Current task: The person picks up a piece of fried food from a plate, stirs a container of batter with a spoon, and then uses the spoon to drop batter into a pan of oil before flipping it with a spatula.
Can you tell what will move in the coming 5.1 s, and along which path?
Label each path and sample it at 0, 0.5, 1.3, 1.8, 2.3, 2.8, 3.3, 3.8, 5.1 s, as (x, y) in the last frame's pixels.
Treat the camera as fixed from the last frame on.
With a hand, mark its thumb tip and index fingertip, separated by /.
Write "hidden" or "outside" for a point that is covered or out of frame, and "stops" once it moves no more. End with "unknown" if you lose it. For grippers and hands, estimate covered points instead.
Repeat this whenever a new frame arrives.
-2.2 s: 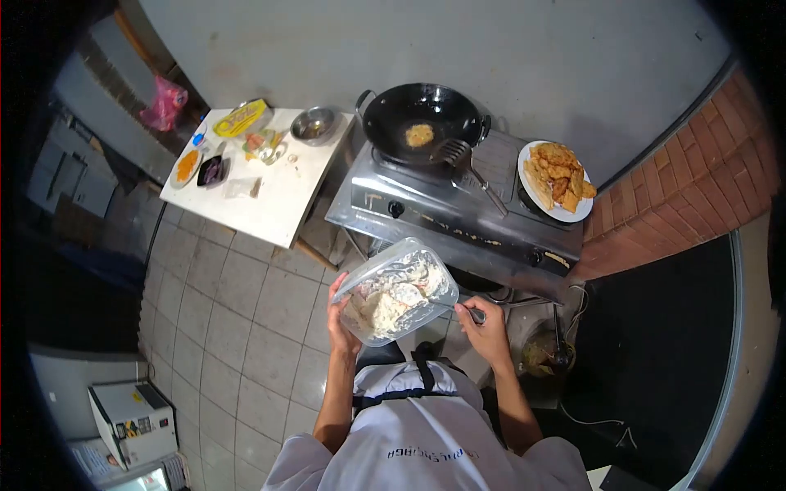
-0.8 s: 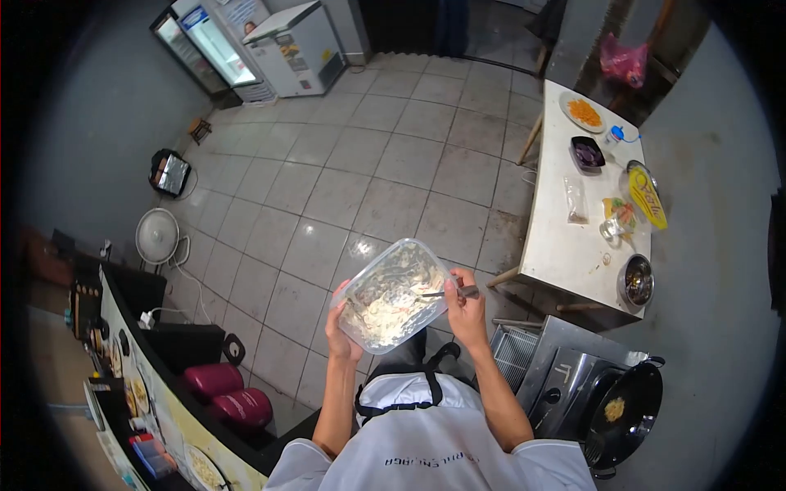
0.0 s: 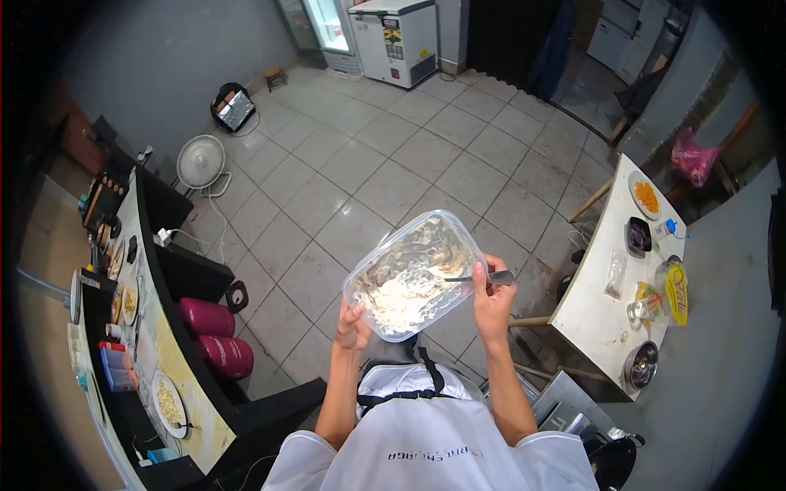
clear plastic batter container: (415, 275) (532, 314) (579, 237) (493, 182) (515, 181) (534, 184) (454, 181) (329, 214) (658, 311)
metal spoon: (467, 280) (567, 344) (610, 282) (552, 207) (557, 210) (569, 214) (512, 208) (380, 251) (693, 335)
left hand: (361, 310)/(372, 274) (476, 311)/(496, 292) (535, 237)/(541, 214) (447, 204)/(454, 175) (466, 201)/(470, 171) (486, 201)/(490, 172) (413, 233)/(410, 191) (307, 288)/(293, 242) (639, 263)/(645, 271)
right hand: (478, 265)/(476, 259) (582, 340)/(580, 332) (626, 284)/(631, 273) (566, 221)/(579, 202) (563, 234)/(568, 222) (572, 247)/(584, 230) (523, 241)/(528, 222) (415, 279)/(397, 250) (679, 354)/(697, 347)

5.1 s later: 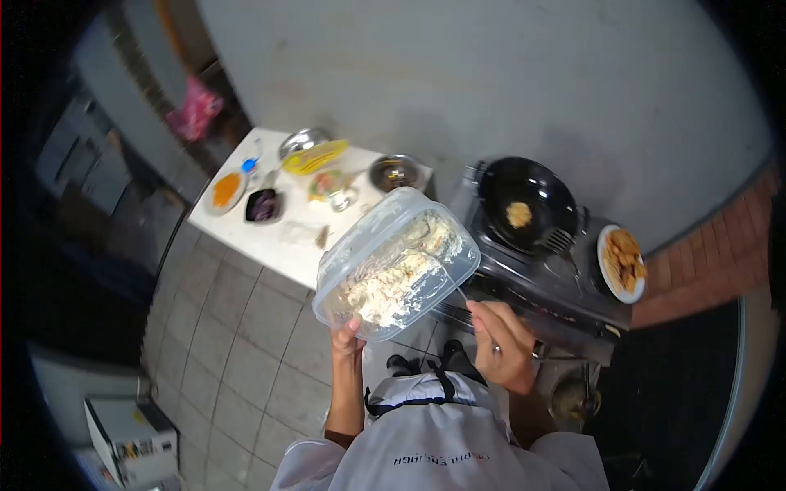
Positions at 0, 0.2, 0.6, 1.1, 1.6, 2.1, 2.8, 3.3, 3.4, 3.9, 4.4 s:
clear plastic batter container: (395, 265) (418, 265) (440, 271) (453, 268) (448, 270) (495, 274) (521, 290) (505, 286) (507, 286) (511, 281) (516, 281)
metal spoon: (457, 287) (420, 327) (482, 326) (513, 321) (518, 313) (561, 307) (574, 310) (565, 321) (558, 320) (532, 329) (548, 308)
left hand: (360, 318)/(347, 272) (360, 308)/(353, 256) (381, 311)/(373, 249) (394, 307)/(377, 256) (396, 312)/(386, 262) (460, 307)/(443, 267) (500, 334)/(461, 272) (472, 332)/(453, 290) (475, 332)/(455, 290) (490, 321)/(457, 279) (491, 319)/(465, 277)
right hand: (477, 315)/(476, 297) (441, 351)/(437, 337) (477, 362)/(483, 346) (503, 351)/(510, 339) (514, 338)/(523, 329) (557, 329)/(566, 317) (569, 323)/(575, 317) (568, 336)/(572, 328) (564, 337)/(567, 329) (552, 331)/(539, 336) (571, 312)/(557, 315)

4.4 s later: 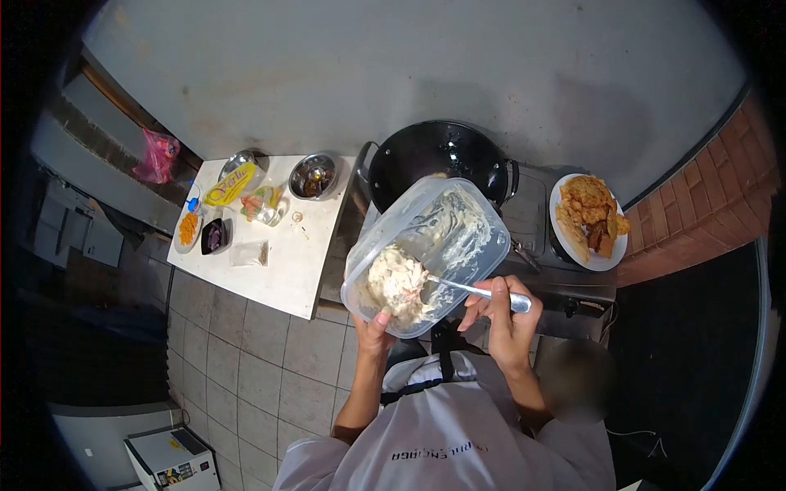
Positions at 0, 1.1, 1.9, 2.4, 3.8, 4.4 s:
clear plastic batter container: (426, 257) (359, 263) (333, 275) (327, 273) (321, 231) (321, 233)
metal spoon: (457, 286) (380, 320) (367, 325) (361, 324) (343, 285) (342, 287)
slotted metal spatula: (518, 249) (518, 249) (509, 225) (497, 183) (466, 184) (454, 167)
small golden fritter: (438, 176) (438, 176) (438, 176) (438, 176) (421, 178) (428, 173)
left hand: (386, 314)/(367, 267) (323, 312)/(327, 283) (308, 326)/(310, 301) (301, 323)/(304, 301) (286, 274)/(295, 253) (283, 275)/(296, 254)
right hand: (496, 284)/(477, 292) (514, 297)/(525, 264) (537, 263)/(542, 256) (520, 196)/(525, 199) (487, 166)/(485, 183) (457, 148)/(464, 156)

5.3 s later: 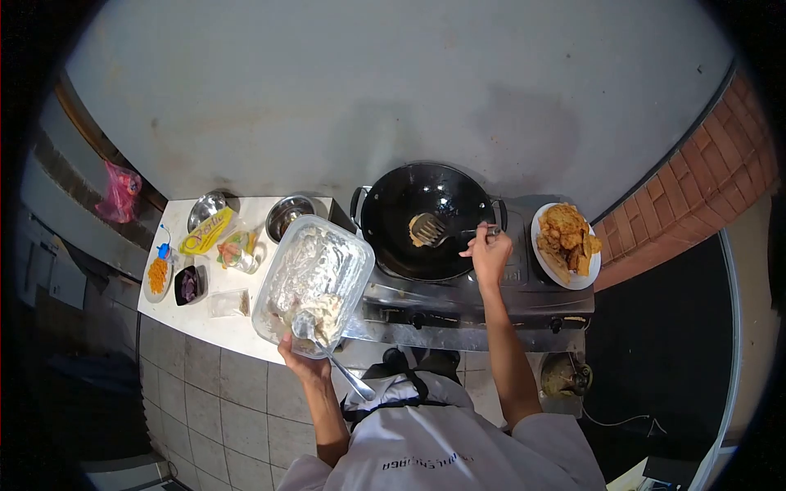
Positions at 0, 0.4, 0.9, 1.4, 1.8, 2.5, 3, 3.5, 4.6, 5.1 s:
clear plastic batter container: (313, 286) (314, 288) (318, 290) (318, 290) (319, 289) (319, 293) (321, 297) (322, 299) (330, 301) (331, 301)
metal spoon: (333, 360) (333, 361) (334, 363) (335, 362) (335, 362) (335, 366) (336, 368) (337, 371) (343, 373) (344, 373)
left hand: (281, 334)/(288, 308) (282, 335)/(287, 310) (284, 336)/(290, 311) (283, 335)/(290, 312) (286, 335)/(291, 312) (288, 337)/(290, 314) (288, 340)/(295, 318) (289, 344)/(290, 319) (296, 344)/(301, 320) (297, 345)/(304, 321)
right hand: (480, 222)/(474, 234) (460, 221)/(463, 224) (459, 231)/(467, 243) (456, 228)/(463, 238) (457, 232)/(464, 243) (456, 231)/(462, 240) (455, 230)/(462, 239) (455, 230)/(461, 239) (457, 226)/(464, 238) (462, 223)/(468, 235)

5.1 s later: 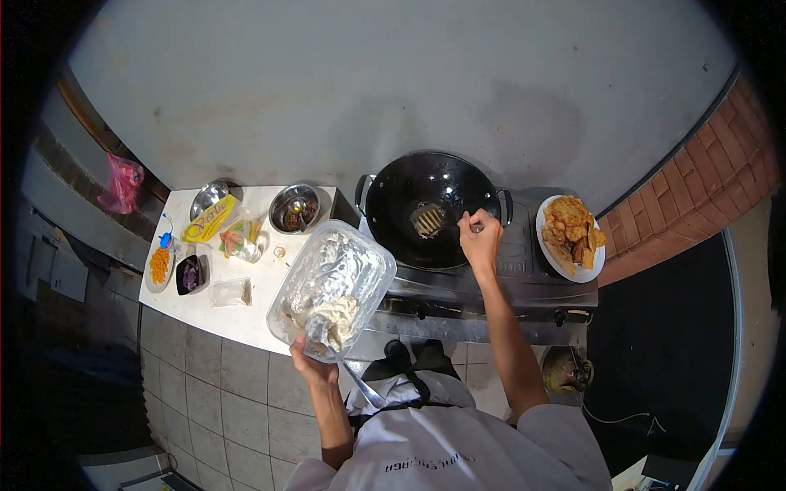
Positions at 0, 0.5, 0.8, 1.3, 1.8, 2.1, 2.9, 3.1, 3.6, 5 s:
slotted metal spatula: (450, 223) (475, 210) (482, 208) (471, 216) (464, 203) (477, 210) (465, 214) (461, 206) (455, 194) (455, 216)
right hand: (466, 213)/(472, 226) (493, 193)/(495, 203) (497, 188)/(501, 195) (488, 192)/(491, 197) (487, 183)/(487, 190) (492, 187)/(494, 191) (483, 191)/(483, 196) (472, 186)/(474, 189) (465, 178)/(469, 181) (477, 201)/(479, 206)

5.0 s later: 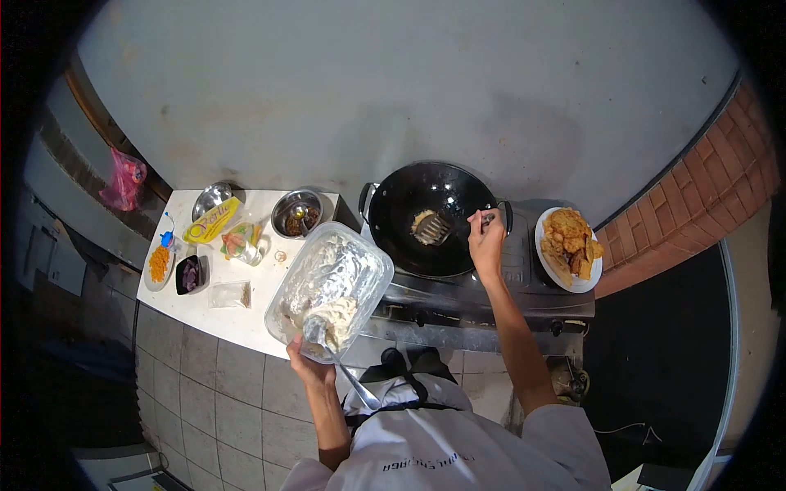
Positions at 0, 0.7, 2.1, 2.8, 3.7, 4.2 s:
slotted metal spatula: (454, 225) (482, 220) (462, 226) (455, 213) (465, 222) (457, 248)
right hand: (477, 211)/(478, 216) (492, 210)/(494, 212) (486, 210)/(483, 215) (465, 212)/(466, 210) (482, 236)/(478, 229) (472, 272)/(464, 266)

